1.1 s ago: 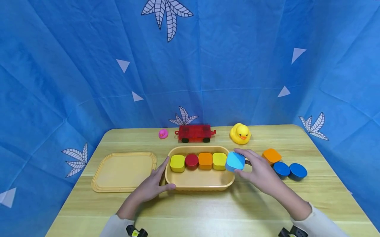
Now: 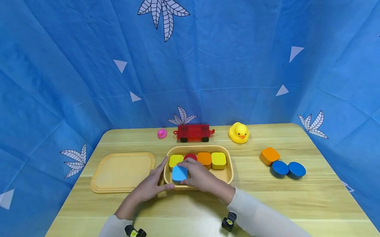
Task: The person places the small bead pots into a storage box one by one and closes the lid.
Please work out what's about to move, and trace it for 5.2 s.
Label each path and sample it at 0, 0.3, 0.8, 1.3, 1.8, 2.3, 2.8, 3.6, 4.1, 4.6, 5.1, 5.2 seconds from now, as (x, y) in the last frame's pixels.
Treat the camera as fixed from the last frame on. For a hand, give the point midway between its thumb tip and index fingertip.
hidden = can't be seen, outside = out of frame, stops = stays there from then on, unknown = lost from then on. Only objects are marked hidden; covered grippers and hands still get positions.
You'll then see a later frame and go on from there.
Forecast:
orange square pot: (270, 156) (270, 156) (270, 156) (270, 156) (270, 156) (270, 156) (270, 156) (268, 155) (265, 152) (247, 152) (223, 159) (219, 161)
right hand: (180, 173) (178, 174) (177, 175) (180, 173) (199, 167) (223, 161) (253, 154) (268, 153) (262, 151) (244, 149) (222, 157) (217, 160)

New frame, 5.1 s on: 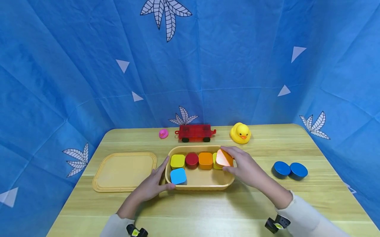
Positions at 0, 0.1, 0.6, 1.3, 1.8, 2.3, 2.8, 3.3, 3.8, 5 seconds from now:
orange square pot: (224, 159) (221, 161) (204, 169) (195, 173) (193, 175) stops
right hand: (223, 157) (218, 160) (203, 168) (195, 173) (194, 174) (194, 174) (199, 173) (210, 172) (228, 168) (276, 164)

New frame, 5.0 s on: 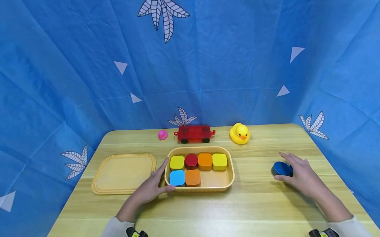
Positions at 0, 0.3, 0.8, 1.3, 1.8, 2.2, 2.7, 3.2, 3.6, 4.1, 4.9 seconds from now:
blue round pot: (281, 170) (281, 170) (281, 169) (272, 167) (254, 163) (238, 162) (221, 165) (211, 171) (208, 173) stops
right hand: (275, 164) (279, 168) (278, 168) (270, 165) (252, 161) (236, 160) (221, 164) (210, 170) (208, 173) stops

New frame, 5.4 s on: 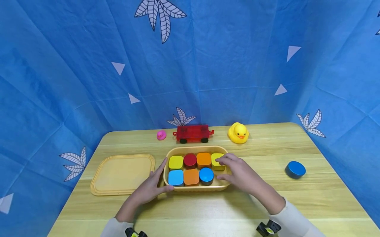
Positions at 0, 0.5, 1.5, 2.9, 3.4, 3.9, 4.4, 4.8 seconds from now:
blue round pot: (295, 170) (295, 170) (295, 170) (250, 165) (232, 166) (222, 168) (221, 171) (221, 172)
right hand: (217, 169) (246, 161) (292, 166) (248, 161) (230, 163) (220, 167) (219, 170) (219, 170)

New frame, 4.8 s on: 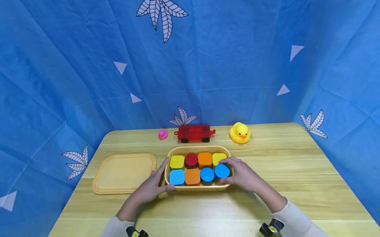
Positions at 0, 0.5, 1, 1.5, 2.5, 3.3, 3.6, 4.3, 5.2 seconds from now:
right hand: (220, 170) (220, 170) (220, 170) (221, 166) (188, 174) (155, 177) (145, 181) (150, 183) (148, 183)

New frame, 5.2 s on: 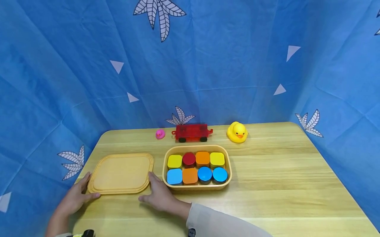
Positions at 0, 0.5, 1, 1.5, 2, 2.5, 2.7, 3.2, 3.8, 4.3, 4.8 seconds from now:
beige storage box lid: (121, 173) (119, 169) (128, 160) (154, 154) (177, 151) (193, 151) (194, 150) (191, 152) (193, 164) stops
left hand: (99, 180) (95, 177) (102, 166) (128, 158) (150, 157) (160, 156) (159, 154) (152, 146) (165, 148) (169, 150) (170, 151)
right hand: (146, 183) (145, 180) (157, 172) (185, 167) (209, 161) (231, 155) (233, 153) (230, 145) (225, 147) stops

